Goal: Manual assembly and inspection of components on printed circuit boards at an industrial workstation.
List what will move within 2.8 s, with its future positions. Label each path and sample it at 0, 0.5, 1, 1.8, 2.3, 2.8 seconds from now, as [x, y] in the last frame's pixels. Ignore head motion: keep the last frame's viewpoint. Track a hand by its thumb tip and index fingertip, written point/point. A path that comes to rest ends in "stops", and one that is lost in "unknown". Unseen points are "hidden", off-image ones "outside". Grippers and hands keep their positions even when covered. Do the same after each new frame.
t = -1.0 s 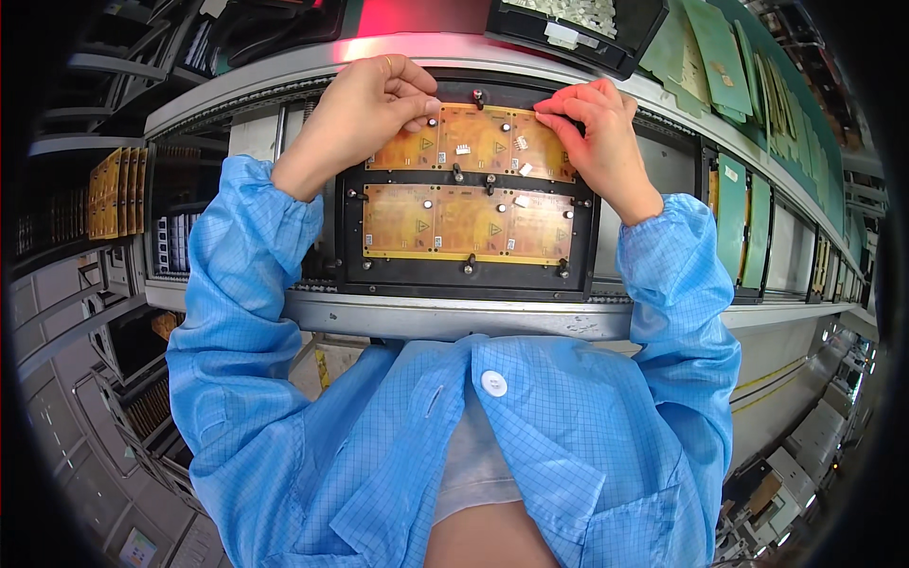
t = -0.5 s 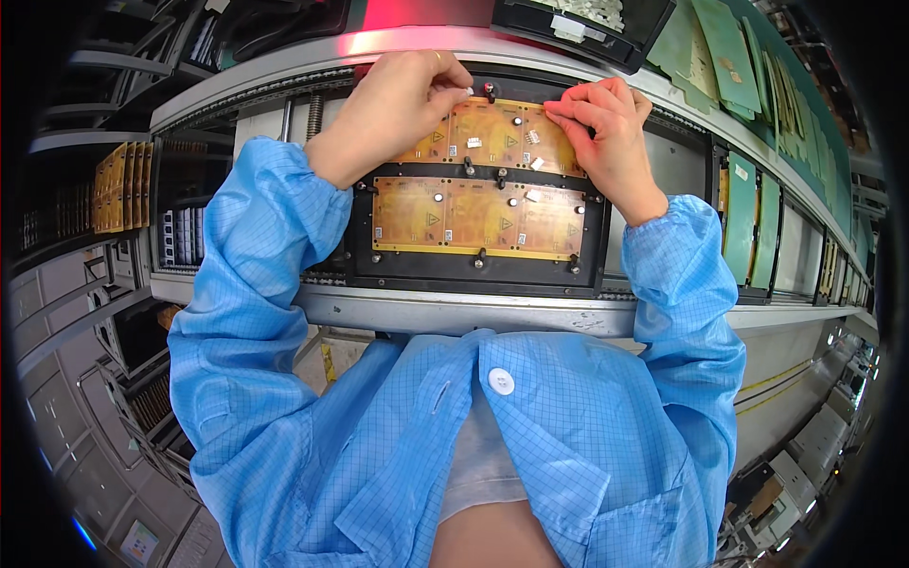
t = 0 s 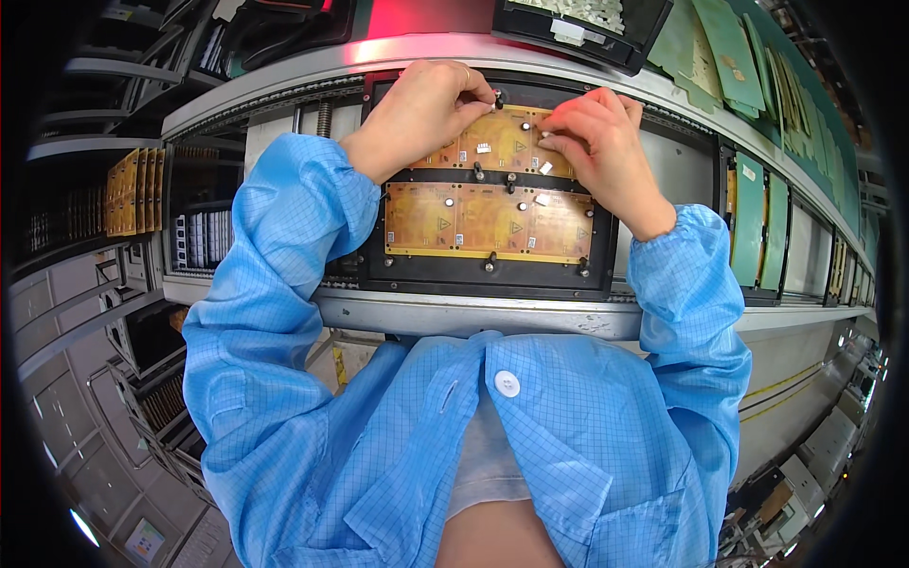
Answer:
small white connector: [545, 135] [621, 147] [600, 159] [567, 180] hidden hidden
small white connector: [483, 148] [483, 148] [483, 148] [483, 148] [441, 145] [396, 144]
left hand: [485, 107]/[486, 97] [483, 108]/[486, 99] [479, 112]/[487, 100] [501, 152]/[500, 129] [494, 119]/[495, 112] [404, 151]/[407, 138]
right hand: [553, 140]/[544, 117] [616, 154]/[610, 135] [619, 163]/[612, 145] [580, 183]/[572, 160] [577, 175]/[561, 155] [729, 209]/[758, 219]

